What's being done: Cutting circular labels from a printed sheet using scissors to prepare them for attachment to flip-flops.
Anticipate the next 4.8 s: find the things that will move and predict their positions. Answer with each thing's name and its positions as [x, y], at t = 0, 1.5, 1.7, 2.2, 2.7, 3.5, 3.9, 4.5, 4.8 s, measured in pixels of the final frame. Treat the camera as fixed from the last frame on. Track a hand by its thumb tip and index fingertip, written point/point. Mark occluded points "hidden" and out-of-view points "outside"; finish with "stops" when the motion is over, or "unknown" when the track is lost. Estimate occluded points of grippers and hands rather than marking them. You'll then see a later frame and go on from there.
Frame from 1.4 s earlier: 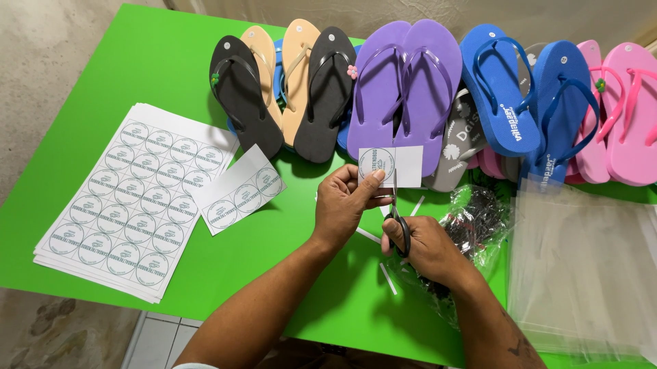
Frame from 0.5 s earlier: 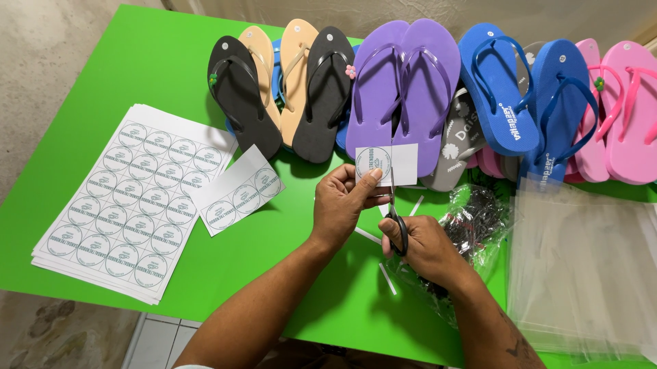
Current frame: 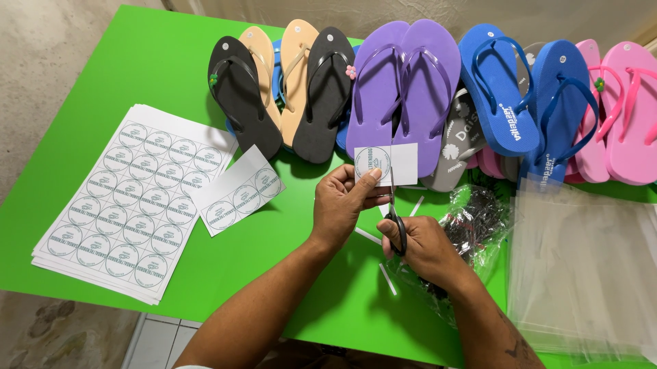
single square paper label: [373, 166] [370, 175] [370, 175] [369, 175] [367, 178] [371, 180] stops
blank paper offcut: [404, 164] [403, 172] [403, 172] [403, 172] [401, 172] [405, 177] stops

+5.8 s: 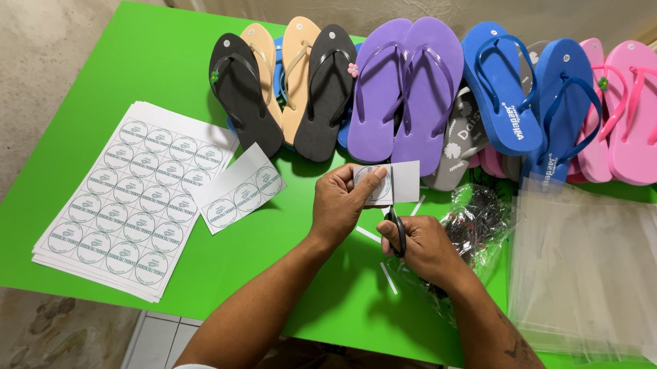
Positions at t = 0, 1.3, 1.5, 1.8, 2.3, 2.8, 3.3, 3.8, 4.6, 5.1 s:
black-handled scissors: [394, 216] [394, 217] [397, 215] [398, 215] [397, 213] [397, 213] [395, 213] [406, 205] [447, 201] [455, 191]
single square paper label: [373, 184] [373, 185] [376, 189] [376, 189] [376, 188] [376, 188] [375, 187] [385, 191] [388, 192] [390, 181]
blank paper offcut: [407, 181] [405, 182] [410, 187] [411, 187] [410, 187] [410, 187] [409, 187] [420, 187] [399, 179] [399, 179]
left hand: [383, 171]/[377, 177] [382, 171]/[376, 177] [378, 178]/[374, 182] [381, 177]/[376, 182] [381, 175]/[377, 180] [379, 175]/[375, 180] [381, 175]/[377, 180] [396, 182]/[391, 183] [397, 183]/[391, 181] [393, 179]/[386, 185]
right hand: [380, 216]/[385, 249] [378, 218]/[385, 251] [383, 216]/[387, 249] [384, 217]/[387, 250] [384, 214]/[386, 248] [380, 216]/[386, 249] [378, 215]/[387, 254] [392, 199]/[387, 242] [392, 206]/[414, 191] [423, 189]/[412, 196]

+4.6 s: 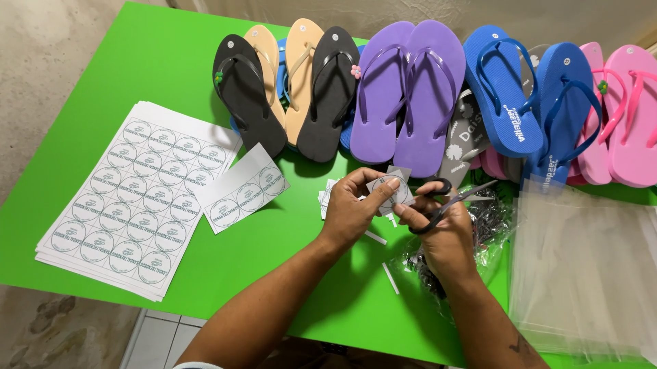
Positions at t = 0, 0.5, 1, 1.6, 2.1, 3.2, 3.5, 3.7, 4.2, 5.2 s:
black-handled scissors: [449, 202] [457, 192] [394, 219] stops
single square paper label: [390, 193] [392, 181] [376, 169] [378, 172] [379, 173] [378, 172] [378, 172] [377, 171] [376, 171] [376, 179]
left hand: [399, 183]/[393, 182] [395, 180]/[388, 186] [378, 166]/[373, 176] [381, 169]/[375, 179] [381, 170]/[375, 181] [380, 170]/[375, 180] [380, 168]/[375, 178] [379, 168]/[375, 178] [379, 167]/[374, 179] [386, 170]/[381, 178]
right hand: [394, 206]/[416, 191] [425, 190]/[413, 197] [386, 219]/[376, 248] [386, 219]/[378, 254] [385, 218]/[378, 254] stops

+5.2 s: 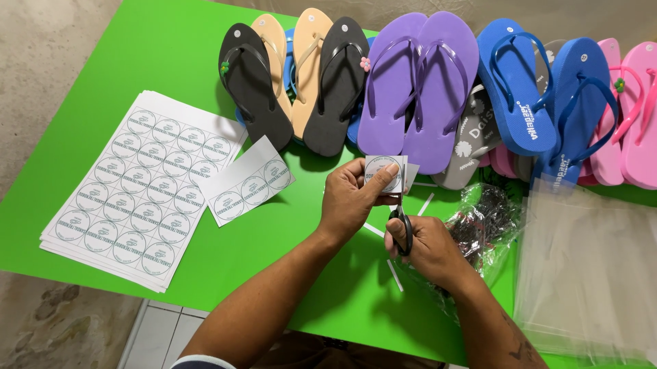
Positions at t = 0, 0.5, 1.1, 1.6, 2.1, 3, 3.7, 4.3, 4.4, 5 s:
black-handled scissors: [401, 212] [402, 212] [400, 210] [401, 211] [402, 210] [403, 210] [402, 209] [402, 209] [402, 207] [463, 194]
right hand: [388, 217]/[389, 252] [387, 216]/[389, 251] [385, 216]/[390, 252] [384, 216]/[391, 254] [387, 214]/[390, 251] [388, 214]/[391, 251] [387, 213]/[391, 251] [384, 213]/[393, 253] [385, 210]/[390, 251] [443, 185]/[413, 197]

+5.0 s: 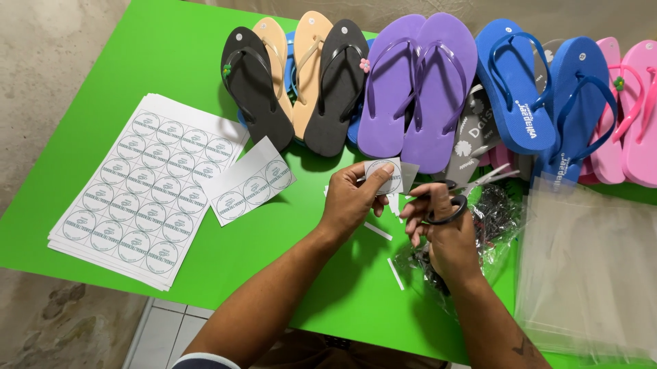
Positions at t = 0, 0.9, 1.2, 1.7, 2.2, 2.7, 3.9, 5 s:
black-handled scissors: [462, 193] [469, 197] [462, 196] [421, 201] [408, 203] [387, 215] [434, 195] [460, 190]
single square paper label: [383, 176] [388, 177] [368, 182] [359, 191] stops
paper strip of three labels: [248, 181] [248, 181] [248, 181] [248, 181] [248, 181] [248, 181] [248, 181] [280, 221]
left hand: [392, 167]/[393, 176] [381, 170]/[379, 166] [362, 178]/[358, 182] [319, 176]/[315, 189] [342, 183]/[330, 189] [335, 184]/[341, 182] [311, 143]/[316, 127] [271, 239]/[260, 202]
right hand: [442, 184]/[412, 196] [414, 189]/[436, 182] [409, 194]/[430, 184] [384, 213]/[402, 187] [373, 221]/[387, 191] [372, 239]/[377, 216] [398, 198]/[420, 186] [423, 191]/[446, 180]

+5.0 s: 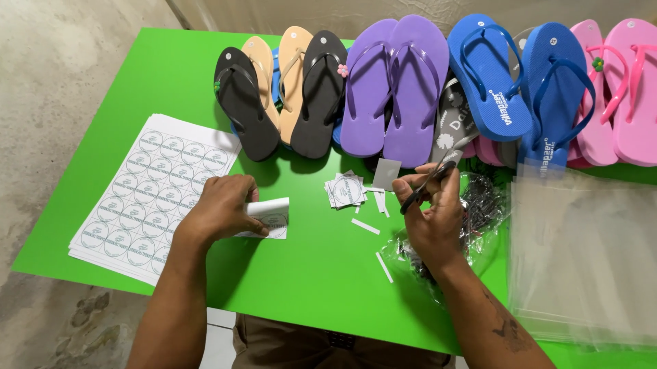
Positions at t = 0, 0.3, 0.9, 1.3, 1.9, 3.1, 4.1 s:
black-handled scissors: [431, 178] [414, 187] [466, 171] [463, 175] [414, 190] [377, 208] [379, 208]
paper strip of three labels: [262, 218] [312, 204] [356, 148] [355, 147] [303, 135] [318, 147] [325, 147]
left hand: [263, 239]/[252, 205] [323, 228]/[321, 188] [339, 158]/[355, 159] [352, 167]/[367, 177] [345, 155]/[357, 170] [362, 172]/[368, 172] [366, 173]/[368, 169]
right hand: [395, 182]/[419, 171] [373, 204]/[397, 178] [429, 165]/[455, 167] [427, 168]/[457, 168] [399, 187]/[384, 199] [367, 210]/[378, 243] [369, 211]/[374, 240]

